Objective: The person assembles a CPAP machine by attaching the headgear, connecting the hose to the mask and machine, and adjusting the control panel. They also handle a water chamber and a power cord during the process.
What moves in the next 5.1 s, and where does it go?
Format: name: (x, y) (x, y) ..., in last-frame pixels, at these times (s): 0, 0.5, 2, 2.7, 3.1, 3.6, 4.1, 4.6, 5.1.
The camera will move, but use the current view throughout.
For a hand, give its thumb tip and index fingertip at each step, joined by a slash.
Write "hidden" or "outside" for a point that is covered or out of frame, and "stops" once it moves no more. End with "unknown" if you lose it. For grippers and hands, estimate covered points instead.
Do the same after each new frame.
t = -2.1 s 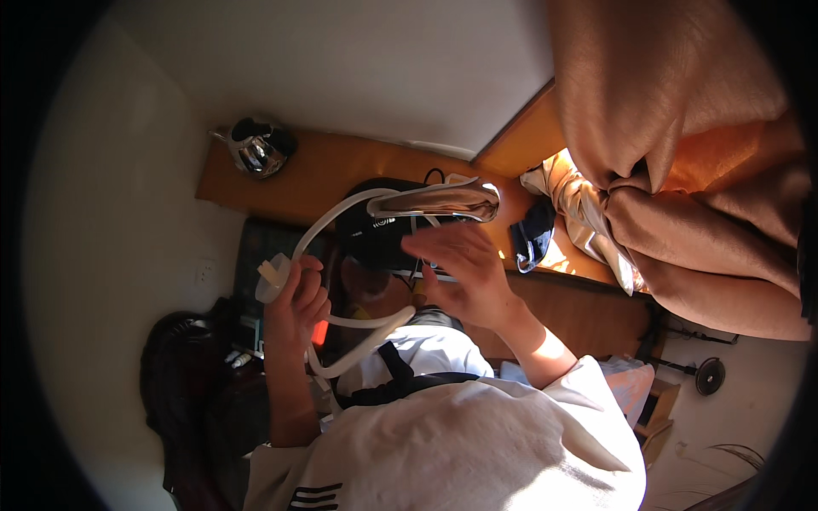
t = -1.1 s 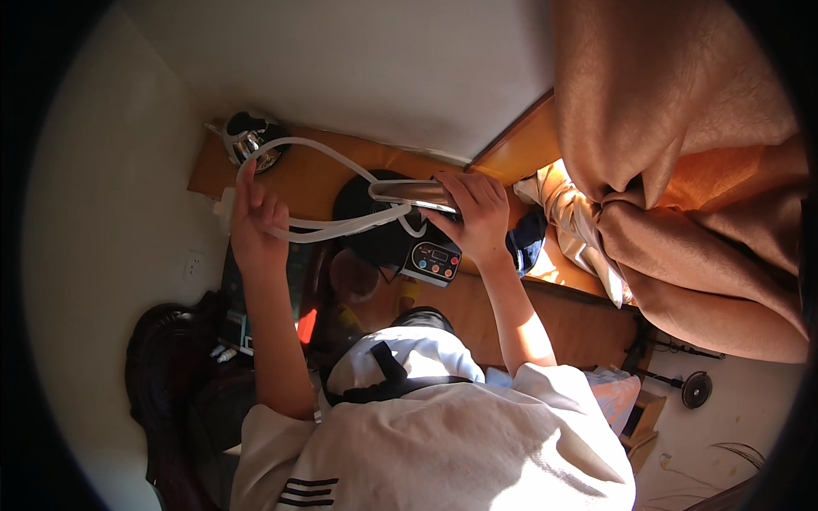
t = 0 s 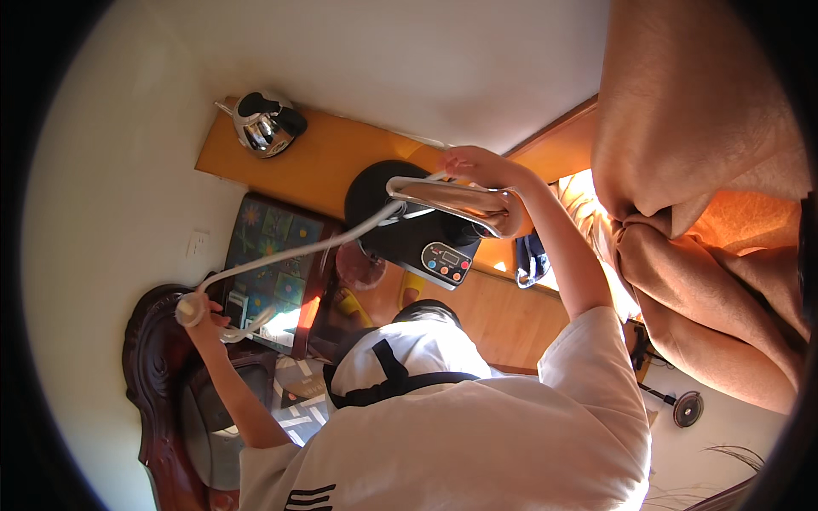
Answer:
black water pump machine with chrome spout: (422, 221) (422, 221) (422, 221) (422, 221) (422, 221) (401, 253) (426, 207) (425, 204) (423, 198)
translucent hose with round cap: (313, 247) (307, 230) (536, 139) (476, 156) (441, 135) (453, 126) (425, 79) (442, 89) (402, 141)
left hand: (202, 292)/(204, 284) (149, 258)/(148, 241) (463, 198)/(460, 207) (304, 130)/(293, 136) (261, 68)/(264, 75) (373, 1)/outside outside (366, 42)/(382, 33) (333, 67)/(352, 55)
right hand: (451, 173)/(442, 167) (458, 190)/(451, 182) (602, 121)/(602, 130) (619, 179)/(614, 176) (584, 182)/(586, 178) (446, 306)/(429, 273) (482, 251)/(498, 206) (487, 225)/(501, 173) (514, 201)/(514, 163)

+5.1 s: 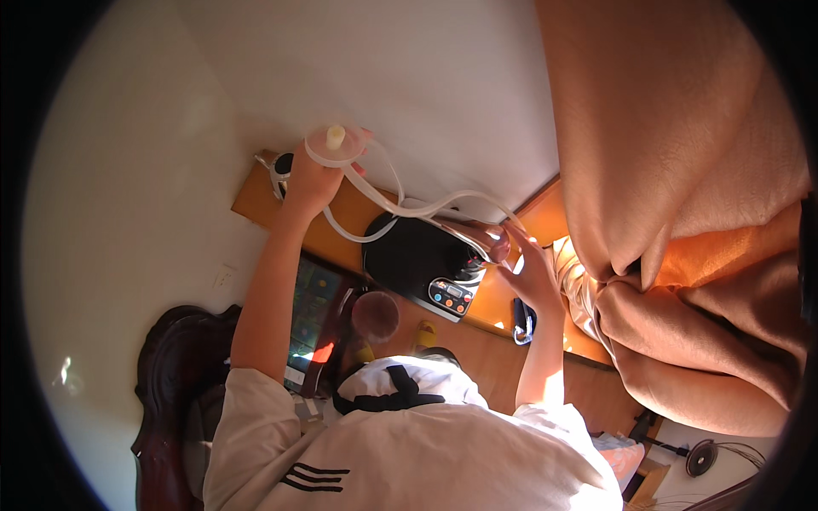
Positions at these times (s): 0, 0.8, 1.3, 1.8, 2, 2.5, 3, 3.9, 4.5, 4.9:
translucent hose with round cap: (403, 211) (544, 184) (557, 178) (565, 200) (585, 198) (646, 177) (648, 197) (609, 318) (544, 273) (426, 407)
black power cord: (461, 204) (461, 204) (461, 204) (461, 204) (363, 243) (347, 251) (372, 292) stops
left hand: (351, 148)/(365, 138) (318, 238)/(317, 234) (331, 229)/(354, 226) (381, 237)/(380, 236) (371, 235)/(373, 244) (338, 249)/(352, 247) (352, 337)/(343, 330) (319, 449)/(323, 442) (328, 445)/(322, 440) (374, 347)/(411, 337)
right hand: (503, 262)/(503, 229) (532, 114)/(523, 97) (546, 155)/(537, 141) (547, 193)/(543, 180) (577, 186)/(571, 170) (655, 209)/(656, 197) (703, 267)/(716, 257) (667, 294)/(681, 284) (617, 313)/(606, 280) (433, 418)/(436, 415)

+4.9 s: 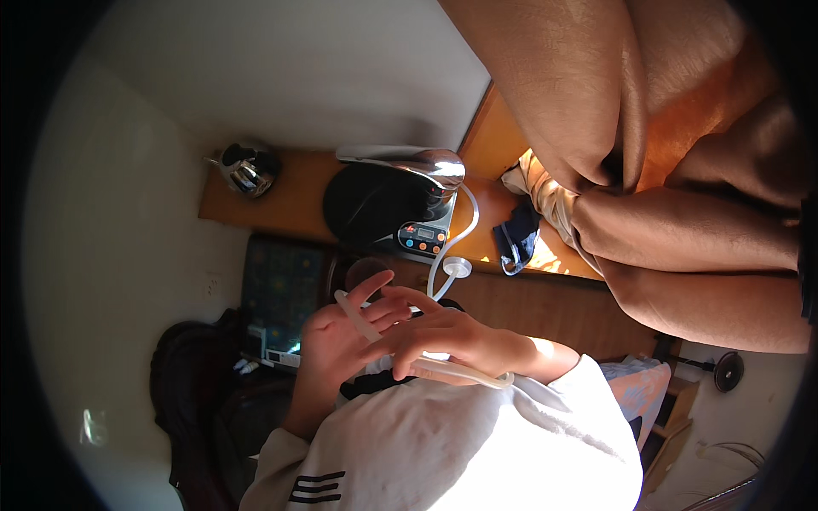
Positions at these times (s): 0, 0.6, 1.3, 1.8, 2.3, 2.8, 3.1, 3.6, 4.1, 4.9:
black water pump machine with chrome spout: (394, 202) (394, 202) (394, 202) (394, 202) (394, 202) (394, 202) (394, 202) (404, 201) (393, 202) (339, 204)
translucent hose with round cap: (428, 363) (439, 314) (302, 299) (360, 305) stops
dark navy cloth with straps: (516, 236) (516, 236) (516, 236) (516, 236) (516, 236) (511, 228) (518, 233) (521, 233) (494, 238) (414, 203)
left hand: (339, 306)/(376, 287) (256, 276)/(257, 280) (234, 304)/(238, 307) (261, 311)/(266, 313) (327, 281)/(352, 261) outside/(630, 452) (440, 286)/(431, 211) (428, 214)/(415, 171) (449, 210)/(438, 183) (388, 208)/(386, 183)
right hand: (408, 371)/(410, 366) (554, 365)/(532, 351) (359, 317)/(346, 298) (415, 359)/(416, 340) (487, 255)/(498, 233) (498, 243)/(506, 217) (513, 245)/(532, 211) (518, 246)/(527, 216) (508, 249)/(507, 205) (416, 216)/(425, 184)

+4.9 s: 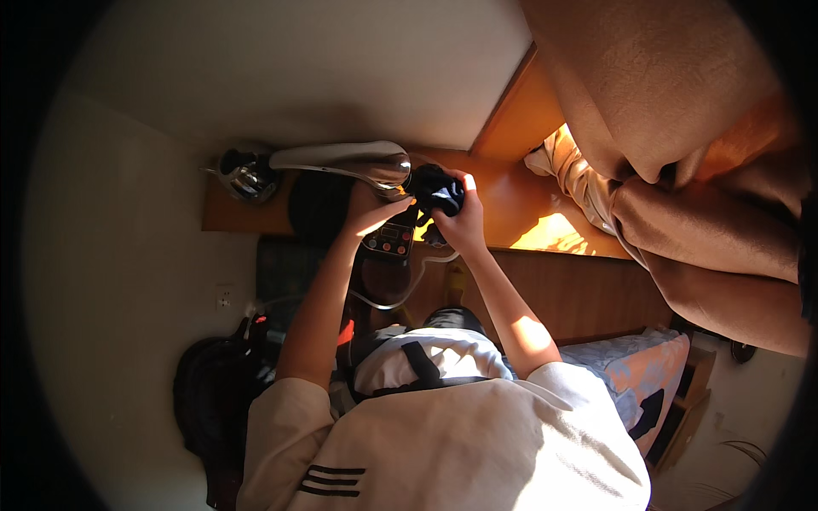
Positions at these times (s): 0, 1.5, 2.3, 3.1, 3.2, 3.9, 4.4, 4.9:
black water pump machine with chrome spout: (354, 202) (369, 206) (369, 204) (371, 206) (366, 206) (370, 205) (367, 205) (375, 217)
dark navy cloth with straps: (437, 194) (422, 223) (440, 209) (415, 235) (435, 234) (468, 247) (434, 243) (429, 274)
left hand: (409, 202)/(403, 174) (430, 193)/(412, 190) (432, 192)/(415, 185) (430, 195)/(416, 186) (429, 195)/(415, 186) (430, 194)/(413, 185) (431, 194)/(414, 186) (423, 282)/(412, 263)
right hand: (439, 207)/(446, 172) (417, 257)/(406, 230) (437, 230)/(436, 218) (413, 262)/(399, 241) (434, 261)/(422, 237) (467, 263)/(461, 234) (441, 264)/(429, 240) (436, 301)/(440, 262)

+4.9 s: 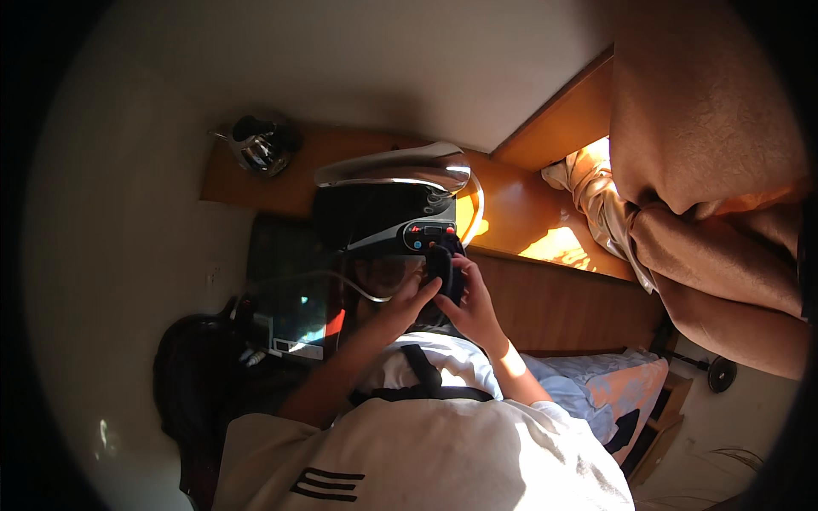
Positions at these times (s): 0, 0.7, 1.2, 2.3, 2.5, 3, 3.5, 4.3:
dark navy cloth with straps: (441, 271) (406, 151) (397, 162) (447, 267) (418, 247) (431, 242) (381, 250) (370, 260)
left hand: (434, 279)/(421, 258) (424, 174)/(423, 156) (403, 204)/(398, 189) (474, 283)/(472, 268) (422, 268)/(432, 242) (462, 259)/(461, 245) (390, 264)/(395, 243) (369, 291)/(374, 260)
right hand: (445, 299)/(454, 260) (423, 193)/(458, 143) (421, 194)/(456, 144) (426, 188)/(457, 143) (424, 188)/(457, 145) (423, 183)/(455, 138) (419, 186)/(450, 139) (445, 229)/(471, 188)

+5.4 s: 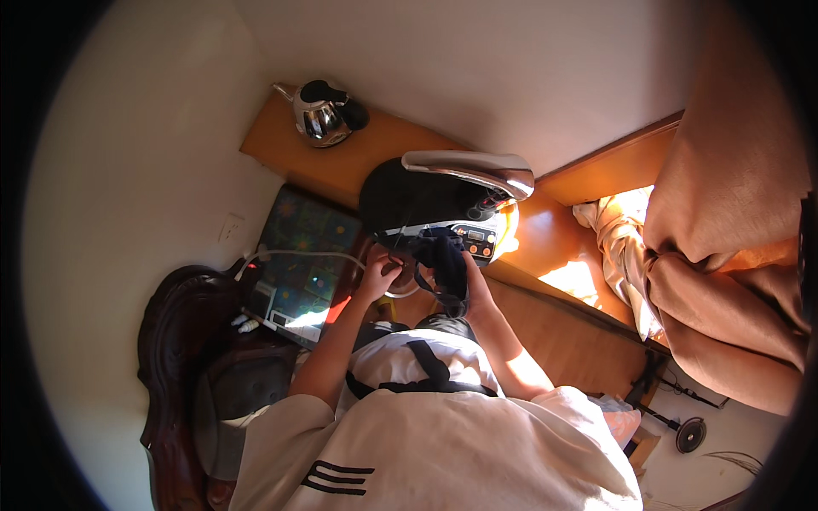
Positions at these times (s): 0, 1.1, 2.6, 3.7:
translucent hose with round cap: (358, 261) (326, 300) (288, 270) (288, 270)
dark navy cloth with straps: (444, 266) (458, 252) (392, 278) (360, 301)
black power cord: (453, 151) (453, 151) (399, 143) (416, 149)
left hand: (400, 270)/(397, 264) (306, 282)/(305, 278) (365, 323)/(377, 322) (326, 360)/(321, 350)
right hand: (464, 247)/(436, 252) (474, 233)/(451, 233) (406, 245)/(384, 257) (364, 276)/(356, 261)

